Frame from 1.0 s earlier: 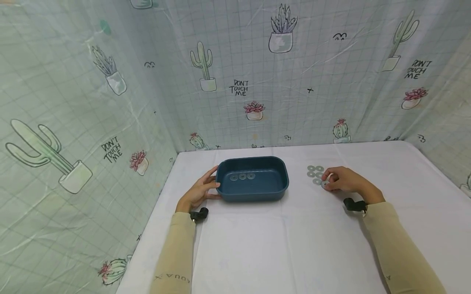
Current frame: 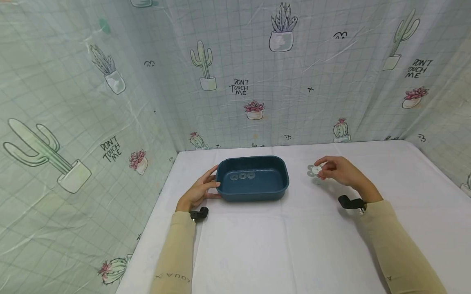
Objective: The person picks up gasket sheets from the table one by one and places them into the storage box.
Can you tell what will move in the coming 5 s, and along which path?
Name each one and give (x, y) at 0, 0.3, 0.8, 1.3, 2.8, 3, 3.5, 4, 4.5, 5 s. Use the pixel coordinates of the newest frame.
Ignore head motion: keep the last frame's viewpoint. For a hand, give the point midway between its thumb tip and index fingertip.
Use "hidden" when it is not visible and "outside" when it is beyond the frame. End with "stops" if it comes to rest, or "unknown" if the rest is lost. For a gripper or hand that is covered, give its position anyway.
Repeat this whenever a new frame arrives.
silver metal washer: (316, 170) (310, 164) (294, 165) (281, 170) (259, 157) (256, 161) (257, 170) (257, 174) stops
right hand: (317, 169) (310, 164) (294, 165) (282, 169) (258, 157) (255, 160) (256, 169) (257, 172) (258, 172) (255, 162)

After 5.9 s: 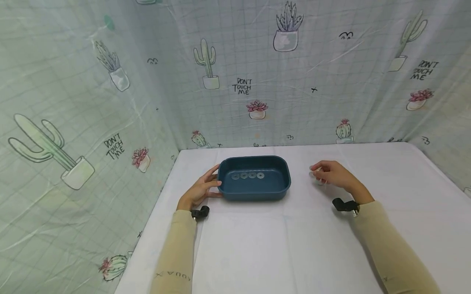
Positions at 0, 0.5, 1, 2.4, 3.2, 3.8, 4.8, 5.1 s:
silver metal washer: (319, 181) (319, 181) (319, 181) (320, 182) (318, 181) (314, 178) (298, 173) (292, 173)
right hand: (312, 173) (318, 182) (318, 183) (319, 183) (317, 182) (315, 177) (299, 171) (293, 171)

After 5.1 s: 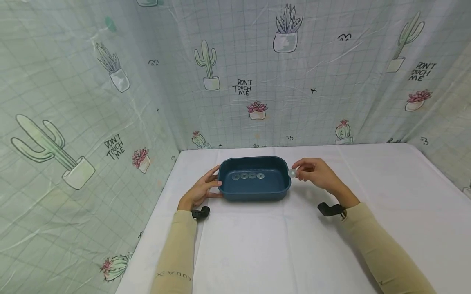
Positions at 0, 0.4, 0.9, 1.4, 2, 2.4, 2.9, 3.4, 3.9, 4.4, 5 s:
silver metal washer: (292, 173) (284, 172) (274, 165) (270, 164) (268, 169) (269, 174) stops
right hand: (293, 172) (285, 170) (275, 164) (270, 161) (266, 169) (266, 173) (267, 172) (267, 169) (290, 156) (318, 165) (321, 177)

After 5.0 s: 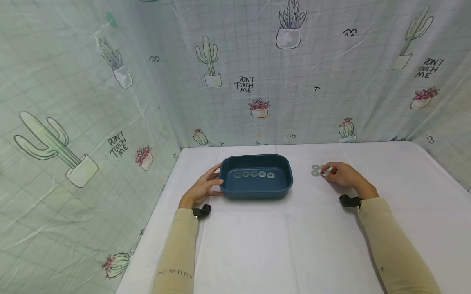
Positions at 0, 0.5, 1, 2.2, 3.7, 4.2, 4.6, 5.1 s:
silver metal washer: (324, 174) (324, 174) (324, 176) (324, 173) (309, 157) (296, 161) (282, 166) (269, 173)
right hand: (323, 176) (323, 176) (325, 178) (322, 175) (309, 155) (295, 160) (281, 166) (269, 173)

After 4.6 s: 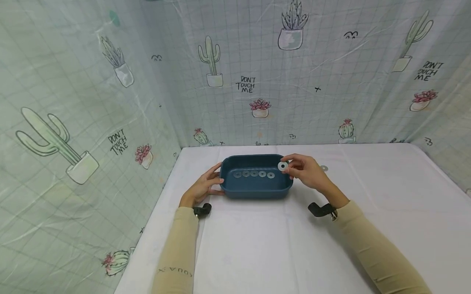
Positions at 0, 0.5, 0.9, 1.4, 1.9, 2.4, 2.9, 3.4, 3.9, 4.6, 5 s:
silver metal washer: (283, 166) (270, 173) (260, 171) (246, 168) (240, 174) (242, 180) stops
right hand: (282, 166) (269, 173) (259, 171) (245, 167) (239, 173) (240, 180) (241, 180) (244, 166) (295, 154) (316, 174) (315, 175)

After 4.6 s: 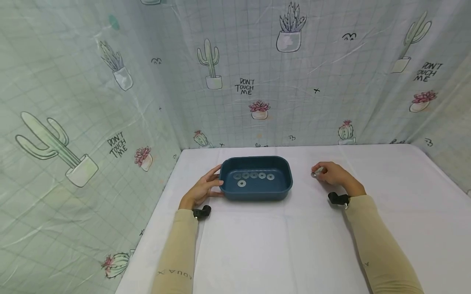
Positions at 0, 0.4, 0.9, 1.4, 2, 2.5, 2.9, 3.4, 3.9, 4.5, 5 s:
silver metal washer: (314, 175) (314, 175) (315, 178) (316, 177) (304, 164) (288, 162) (270, 164) (258, 167) (250, 177) (250, 182) (250, 183)
right hand: (315, 175) (314, 176) (315, 179) (315, 179) (303, 164) (286, 156) (269, 164) (256, 167) (249, 176) (250, 182) (261, 165)

